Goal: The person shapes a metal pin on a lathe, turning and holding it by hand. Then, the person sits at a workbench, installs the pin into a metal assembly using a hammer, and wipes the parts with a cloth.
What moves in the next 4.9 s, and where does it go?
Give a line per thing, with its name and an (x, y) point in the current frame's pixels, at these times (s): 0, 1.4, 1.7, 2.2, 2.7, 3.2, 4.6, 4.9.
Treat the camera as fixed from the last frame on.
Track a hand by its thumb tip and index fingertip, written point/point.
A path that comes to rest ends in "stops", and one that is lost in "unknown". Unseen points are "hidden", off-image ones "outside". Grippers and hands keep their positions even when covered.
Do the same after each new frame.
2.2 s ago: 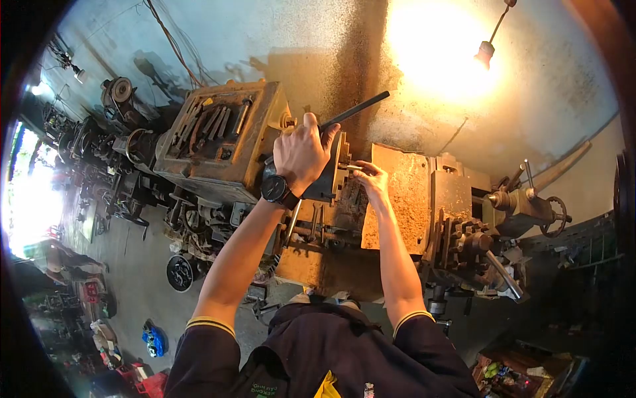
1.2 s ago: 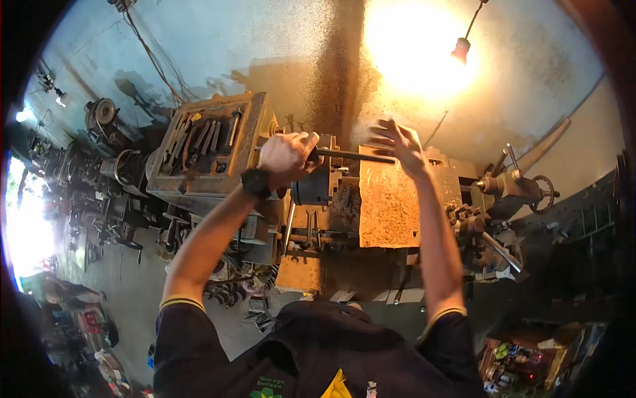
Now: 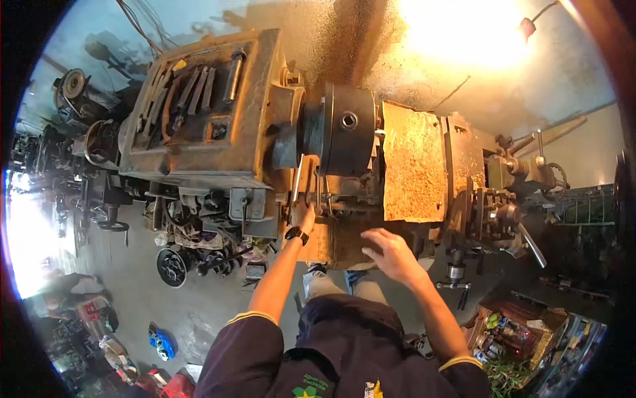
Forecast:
dark sandpaper strip: hidden (322, 26) (428, 175) (418, 160) (388, 141) (385, 141) (379, 142) (380, 143)
left hand: (311, 203)/(303, 199) (251, 228)/(244, 232) (272, 219)/(272, 236) (404, 187)/(404, 185) (381, 153)/(386, 150) (376, 155)/(380, 149) (376, 157)/(381, 155) (377, 157)/(382, 156)
right hand: (366, 251)/(366, 235) (328, 37)/(340, 31) (436, 159)/(435, 160) (413, 158)/(412, 158) (390, 141)/(390, 128) (386, 145)/(385, 132) stops

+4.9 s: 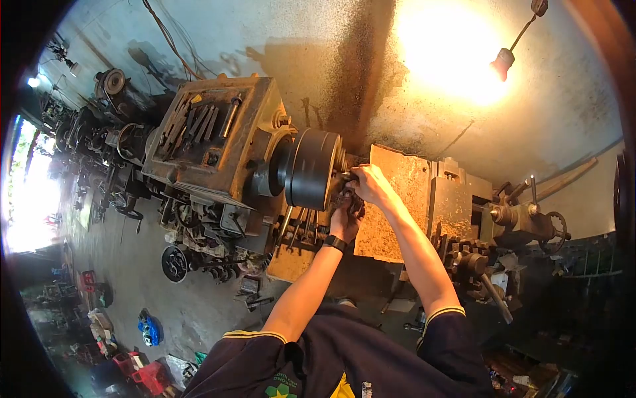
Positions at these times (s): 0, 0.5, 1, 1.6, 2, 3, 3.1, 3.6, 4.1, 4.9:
T-handle chuck key: (298, 228) (298, 228) (298, 228) (298, 228) (298, 228) (298, 228) (301, 217) (266, 255) (281, 109) (335, 90)
dark sandpaper strip: (349, 183) (348, 183) (358, 230) (250, 234) (246, 244) (314, 266) (315, 267) (322, 238) (347, 254) (365, 285)
lathe switch lever: (237, 223) (237, 223) (237, 223) (223, 221) (231, 222) stops
left hand: (346, 196)/(351, 195) (347, 196)/(352, 195) (358, 238)/(363, 236) (227, 237)/(222, 227) (238, 245)/(239, 234) (305, 244)/(294, 235) (305, 236)/(291, 232) (268, 264)/(262, 263) (271, 83)/(262, 98) (341, 93)/(314, 87)
right hand: (348, 185)/(352, 174) (348, 185)/(353, 175) (359, 225)/(367, 224) (261, 239)/(262, 230) (256, 250)/(255, 237) (305, 265)/(306, 263) (307, 265)/(310, 263) (316, 233)/(315, 230) (343, 248)/(342, 245) (363, 281)/(360, 277)

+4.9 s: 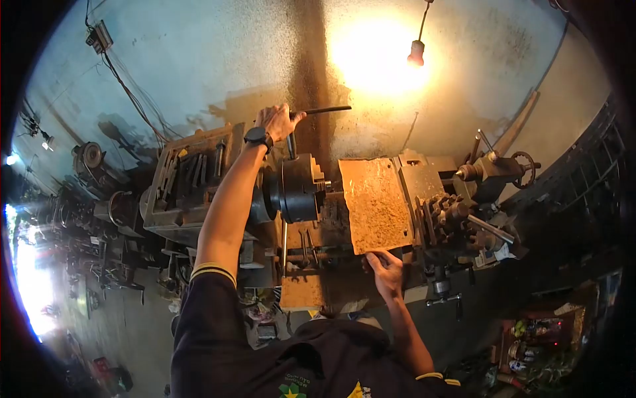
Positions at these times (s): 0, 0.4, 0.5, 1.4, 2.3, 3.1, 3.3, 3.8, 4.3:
T-handle chuck key: (298, 116) (292, 172) (296, 145) (291, 243) hidden hidden hidden hidden hidden
small steel pin: (327, 184) (327, 184) (327, 184) (360, 206) hidden (254, 346) (246, 383) outside outside
left hand: (304, 116)/(282, 118) (299, 173)/(276, 163) (295, 175)/(277, 174) (296, 254)/(290, 254) (296, 245)/(302, 249) (258, 344)/(253, 335) (249, 381)/(242, 374) outside outside
right hand: (370, 256)/(367, 255) (359, 107)/(358, 100) (330, 69)/(331, 65) (362, 206)/(361, 205) (456, 2)/(455, 3) outside (214, 112)/(207, 102) outside outside

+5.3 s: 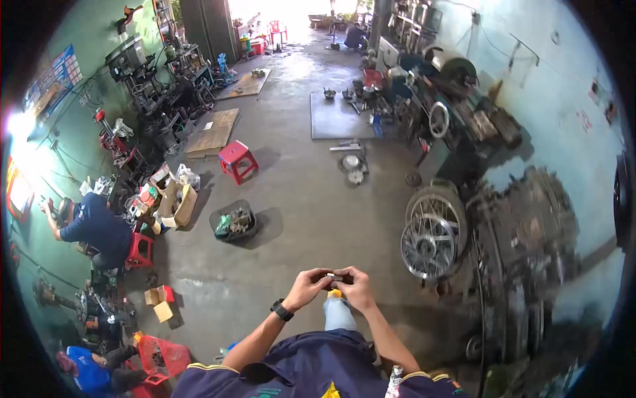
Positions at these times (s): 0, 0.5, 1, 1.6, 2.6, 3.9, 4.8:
small steel pin: (332, 277) (318, 133) (322, 81) (333, 51) (341, 34) (362, 50) hidden
left hand: (330, 279)/(334, 272) (315, 132)/(317, 134) (314, 81)/(317, 85) (332, 44)/(331, 44) (325, 4)/(327, 2) (354, 13)/(361, 15) (323, 59)/(322, 61)
right hand: (334, 283)/(335, 274) (318, 136)/(318, 134) (321, 82)/(323, 82) (332, 51)/(333, 52) (340, 34)/(340, 34) (362, 50)/(361, 51) (339, 68)/(340, 71)

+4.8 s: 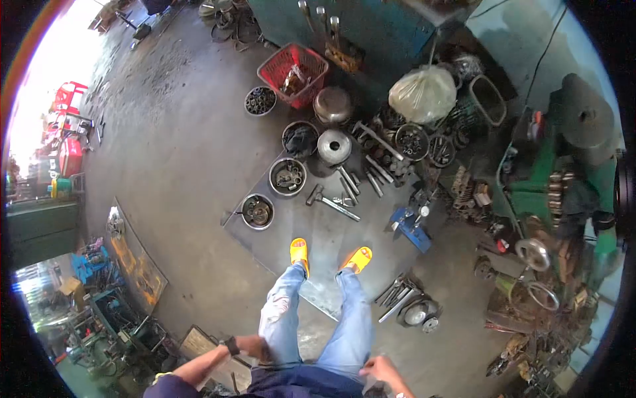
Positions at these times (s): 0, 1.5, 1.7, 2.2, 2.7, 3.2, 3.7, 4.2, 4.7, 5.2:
small steel pin: hidden hidden hidden (313, 209) (313, 213) (317, 210) (312, 211) (317, 205) (330, 184) (323, 174)
large steel hammer: (329, 202) (330, 204) (361, 211) (373, 215) stops
small T-shaped steel hammer: (347, 178) (347, 178) (347, 178) (347, 178) (348, 180) (353, 193) stops
left hand: (265, 359)/(267, 358) (304, 198)/(306, 203) (321, 195)/(323, 199) (318, 198)/(320, 202) (318, 202)/(319, 206) (323, 200)/(325, 203) (315, 202)/(318, 204) (319, 195)/(322, 197) (329, 173)/(332, 174) (322, 160)/(328, 164)
right hand: (360, 372)/(365, 368) (329, 208)/(335, 204) (358, 212)/(365, 210) (373, 204)/(375, 203) (344, 177)/(346, 176) (348, 197)/(353, 195) (337, 144)/(340, 127) (342, 159)/(350, 158) (340, 156)/(347, 143) (342, 154)/(355, 152)

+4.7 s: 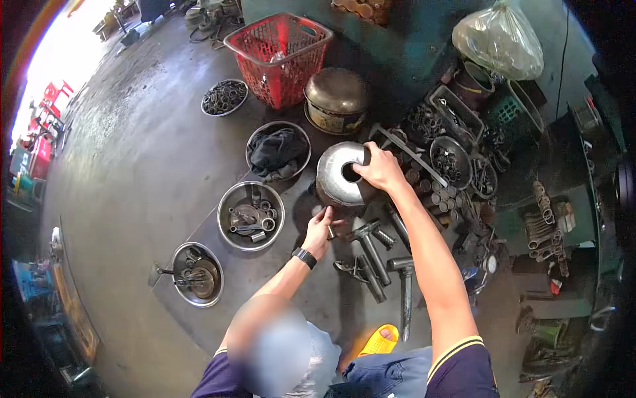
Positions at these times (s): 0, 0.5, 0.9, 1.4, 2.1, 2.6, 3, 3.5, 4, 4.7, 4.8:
small steel pin: (330, 231) (317, 212) (320, 221) (314, 237) (328, 261) (311, 264) stops
heavy steel cylinder with center hole: (347, 175) (348, 167) (346, 173) (344, 196) stops
steel connecting rod: (255, 227) (255, 227) (255, 227) (255, 227) (255, 227) (256, 227) (267, 241) hidden hidden hidden hidden
crankshaft half with shaft: (244, 216) (244, 216) (244, 216) (244, 216) (244, 216) (244, 216) (244, 216) (245, 220) (288, 205) (365, 185) (349, 188)
left hand: (329, 206)/(335, 210) (316, 183)/(326, 192) (320, 195)/(326, 201) (314, 215)/(321, 218) (309, 264)/(314, 264) (234, 238)/(235, 229) (269, 255)/(266, 246) (243, 222)/(240, 210) (277, 218)/(282, 203) (302, 207)/(304, 206) (305, 198)/(315, 203)
right hand: (355, 167)/(368, 146) (360, 163)/(384, 162) (358, 167)/(373, 146) (354, 191)/(375, 170) (326, 264)/(327, 252) (314, 269)/(311, 257) (305, 261)/(304, 247) (320, 276)/(319, 262) (356, 210)/(318, 206) (359, 211)/(384, 154) (347, 211)/(361, 157)

